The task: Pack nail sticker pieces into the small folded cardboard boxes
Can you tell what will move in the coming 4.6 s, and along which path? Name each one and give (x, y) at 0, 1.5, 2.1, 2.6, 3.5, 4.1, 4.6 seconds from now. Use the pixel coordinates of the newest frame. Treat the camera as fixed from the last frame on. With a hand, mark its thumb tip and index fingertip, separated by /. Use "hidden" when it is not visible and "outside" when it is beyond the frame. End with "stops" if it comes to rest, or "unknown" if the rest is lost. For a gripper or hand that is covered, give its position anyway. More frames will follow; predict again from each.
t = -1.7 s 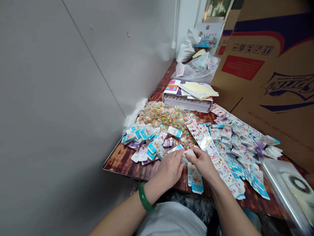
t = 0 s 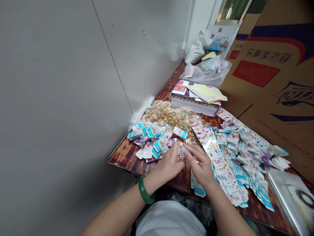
small blue and white cardboard box: (199, 188) (196, 161) (188, 153) (184, 156) (183, 152) (184, 152) (181, 151)
small blue and white cardboard box: hidden (195, 181) (195, 181) (195, 181) (195, 181) (195, 181) (195, 170)
left hand: (184, 159)/(183, 148) (194, 170)/(195, 152) (189, 155)/(189, 145) (186, 155)/(185, 148) (184, 158)/(185, 146) (191, 163)/(185, 151) (190, 168)/(191, 163)
right hand: (185, 155)/(181, 146) (195, 158)/(194, 159) (193, 149)/(196, 144) (190, 153)/(189, 148) (190, 150)/(186, 147) (213, 148)/(210, 144) (211, 153)/(209, 151)

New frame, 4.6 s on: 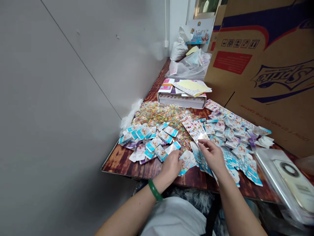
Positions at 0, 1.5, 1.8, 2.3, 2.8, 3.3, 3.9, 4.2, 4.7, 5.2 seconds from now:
small blue and white cardboard box: (185, 163) (182, 150) (174, 143) (176, 150) (171, 150) (171, 151) (171, 149) hidden hidden hidden
small blue and white cardboard box: hidden hidden (180, 163) (180, 163) (180, 163) (180, 163) (180, 163) (180, 163) (184, 148) (185, 145)
left hand: (182, 161)/(183, 156) (184, 162)/(184, 144) (181, 150)/(178, 142) (179, 151)/(178, 142) (180, 156)/(177, 146) (177, 155)/(176, 148) (177, 153)/(176, 146) (159, 138)/(154, 126) (188, 156)/(180, 144) (183, 152)/(184, 150)
right hand: (198, 144)/(197, 142) (184, 150)/(186, 152) (181, 147)/(183, 141) (182, 146)/(181, 142) (177, 147)/(177, 143) (175, 147)/(176, 145) (176, 146)/(172, 144) (181, 148)/(180, 139) (192, 145)/(190, 144) (189, 142)/(190, 141)

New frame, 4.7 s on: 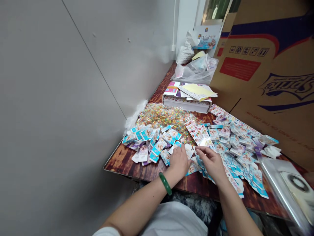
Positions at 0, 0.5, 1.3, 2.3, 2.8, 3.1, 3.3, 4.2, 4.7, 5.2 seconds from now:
small blue and white cardboard box: (188, 153) (190, 149) (181, 152) (180, 152) (179, 154) (171, 149) hidden hidden hidden hidden
small blue and white cardboard box: (192, 167) (192, 167) (192, 167) (192, 167) (192, 167) (192, 167) (192, 167) (188, 163) (190, 157) (185, 151)
left hand: (191, 161)/(183, 147) (186, 157)/(187, 154) (185, 157)/(183, 148) (187, 162)/(182, 147) (182, 160)/(182, 154) (176, 153)/(174, 145) (164, 143)/(161, 131) (188, 162)/(187, 160) (191, 168)/(190, 147) (188, 155)/(188, 150)
right hand: (197, 150)/(195, 148) (194, 146)/(194, 146) (187, 150)/(187, 151) (186, 150)/(186, 145) (185, 148)/(185, 150) (180, 155)/(177, 146) (193, 149)/(190, 145) (200, 152)/(199, 149) (190, 156)/(191, 155) (188, 151)/(191, 144)

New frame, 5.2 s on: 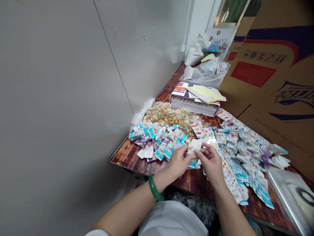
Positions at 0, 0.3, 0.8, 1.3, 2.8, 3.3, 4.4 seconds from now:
small blue and white cardboard box: hidden hidden hidden (197, 163) (197, 163) (198, 162) (193, 153)
left hand: (195, 156)/(196, 151) (195, 157)/(193, 145) (195, 164)/(192, 149) (191, 160)/(192, 150) (178, 147)/(177, 135) (192, 168)/(190, 153) (188, 159)/(190, 149)
right hand: (196, 151)/(199, 145) (198, 152)/(199, 146) (194, 153)/(195, 147) (194, 151)/(190, 148) (218, 147)/(215, 144) (223, 152)/(219, 150) (195, 152)/(195, 156)

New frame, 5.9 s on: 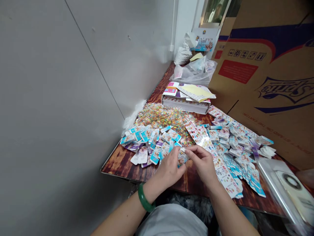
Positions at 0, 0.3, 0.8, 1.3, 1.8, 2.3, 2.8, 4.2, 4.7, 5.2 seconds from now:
long nail sticker sheet: (214, 158) (214, 158) (214, 158) (210, 134) (222, 128) (231, 107) (215, 105) (195, 102) (199, 113) (192, 119)
left hand: (183, 163)/(183, 150) (181, 159)/(180, 148) (159, 138)/(155, 126) (183, 140)/(181, 134) unknown
right hand: (185, 151)/(185, 152) (184, 153)/(179, 149) (193, 146)/(196, 139) (203, 147)/(210, 141) (211, 138)/(220, 132) (214, 132)/(218, 118) (212, 113)/(211, 116) (196, 122)/(195, 114) (212, 114)/(212, 119) (195, 130)/(195, 134)

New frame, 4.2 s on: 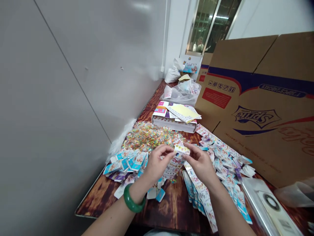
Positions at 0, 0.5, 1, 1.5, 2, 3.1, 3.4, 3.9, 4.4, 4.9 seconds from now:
long nail sticker sheet: (177, 158) (182, 161) (177, 166) (179, 163) (186, 163) (183, 179) (187, 176) (192, 173) (190, 165) (184, 167)
small blue and white cardboard box: hidden hidden hidden hidden hidden hidden (165, 175) (171, 167) (177, 167) (176, 172)
left hand: (175, 153)/(175, 153) (180, 161)/(173, 169) (177, 160)/(176, 156) (176, 160)/(177, 161) (184, 161)/(183, 164) (177, 173)/(179, 172) (157, 177)/(169, 173) (169, 171)/(170, 168) (178, 173)/(178, 163) (178, 179)/(180, 167)
right hand: (182, 154)/(181, 144) (196, 145)/(197, 149) (182, 161)/(182, 164) (181, 158)/(181, 161) (187, 161)/(186, 162) (182, 179)/(181, 181) (187, 175)/(187, 178) (191, 172)/(190, 175) (188, 165)/(187, 167) (182, 168)/(183, 169)

